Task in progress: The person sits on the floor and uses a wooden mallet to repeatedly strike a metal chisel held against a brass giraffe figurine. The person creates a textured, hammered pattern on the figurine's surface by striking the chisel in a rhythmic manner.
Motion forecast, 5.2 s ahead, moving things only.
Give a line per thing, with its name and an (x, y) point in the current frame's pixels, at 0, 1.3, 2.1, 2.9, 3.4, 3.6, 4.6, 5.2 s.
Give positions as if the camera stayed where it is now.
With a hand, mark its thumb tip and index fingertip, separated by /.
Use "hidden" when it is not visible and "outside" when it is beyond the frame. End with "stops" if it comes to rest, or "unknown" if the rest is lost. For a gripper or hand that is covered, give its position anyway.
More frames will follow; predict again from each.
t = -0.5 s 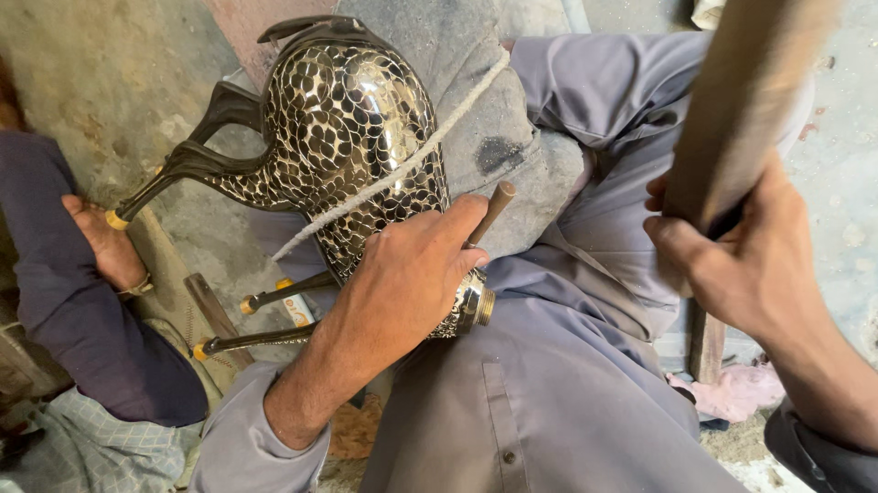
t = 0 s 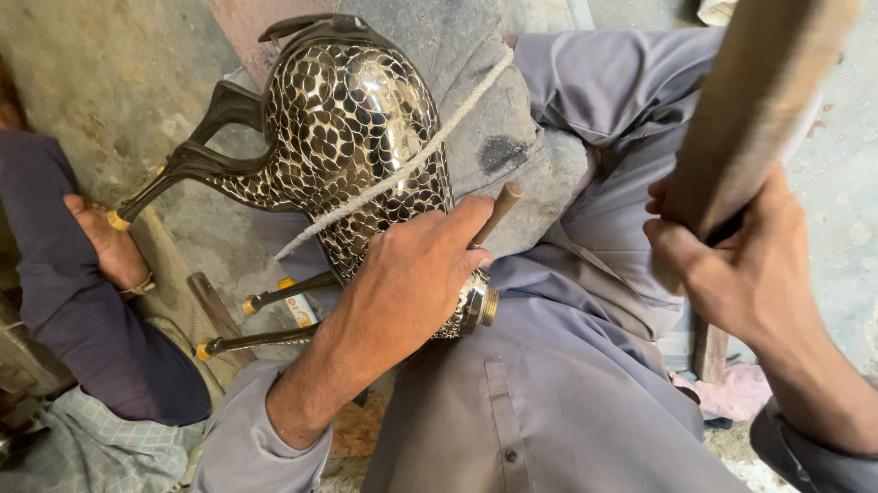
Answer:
wooden mallet: (748, 123) (672, 212) (626, 234) (671, 211) (632, 241) (638, 243) (648, 142) (377, 220)
metal chisel: (495, 215) (506, 236) (502, 249) (510, 244) (511, 246) (512, 246) (364, 313) (389, 287)
left hand: (491, 257)/(479, 215) (490, 264)/(489, 233) (484, 277)/(487, 246) (486, 274)/(496, 238) (484, 277)/(497, 238) (480, 276)/(498, 238) (407, 298)/(381, 293) (426, 276)/(409, 280)
right hand: (669, 227)/(688, 169) (676, 266)/(680, 217) (653, 263)/(665, 221) (649, 267)/(662, 238) (650, 272)/(661, 241) (652, 276)/(660, 247) (633, 226)/(662, 179) (548, 203)/(467, 154)

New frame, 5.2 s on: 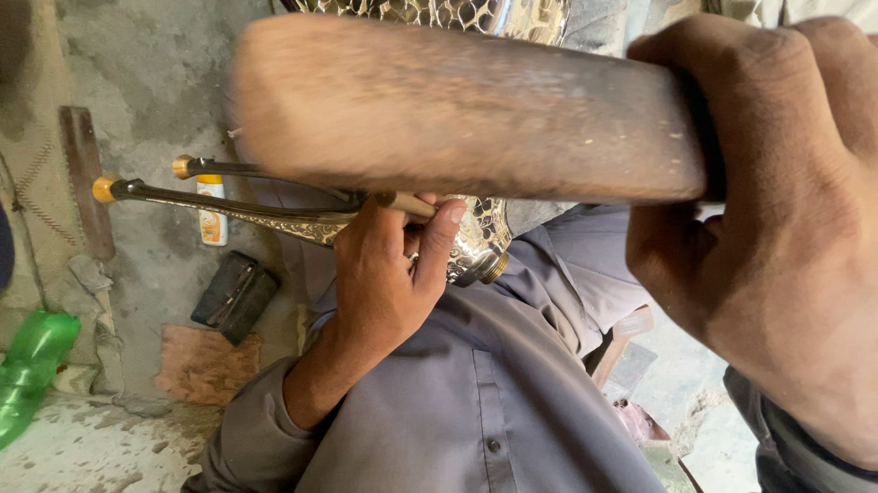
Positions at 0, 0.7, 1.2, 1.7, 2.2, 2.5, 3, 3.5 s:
wooden mallet: (494, 112) (454, 248) (460, 231) (522, 192) (523, 176) (548, 178) (520, 191) (526, 207)
left hand: (456, 211)/(432, 208) (448, 243)/(437, 237) (416, 230)/(395, 227) (444, 235)/(439, 223) (445, 223)/(422, 193) (447, 226)/(440, 192) (457, 217)/(430, 177) (464, 220)/(441, 184)
right hand: (675, 170)/(680, 75) (580, 215)/(534, 108) (702, 246)/(665, 139) (757, 209)/(730, 59) (710, 185)/(665, 20) (731, 193)/(683, 45) (736, 205)/(665, 65) (750, 206)/(693, 63)

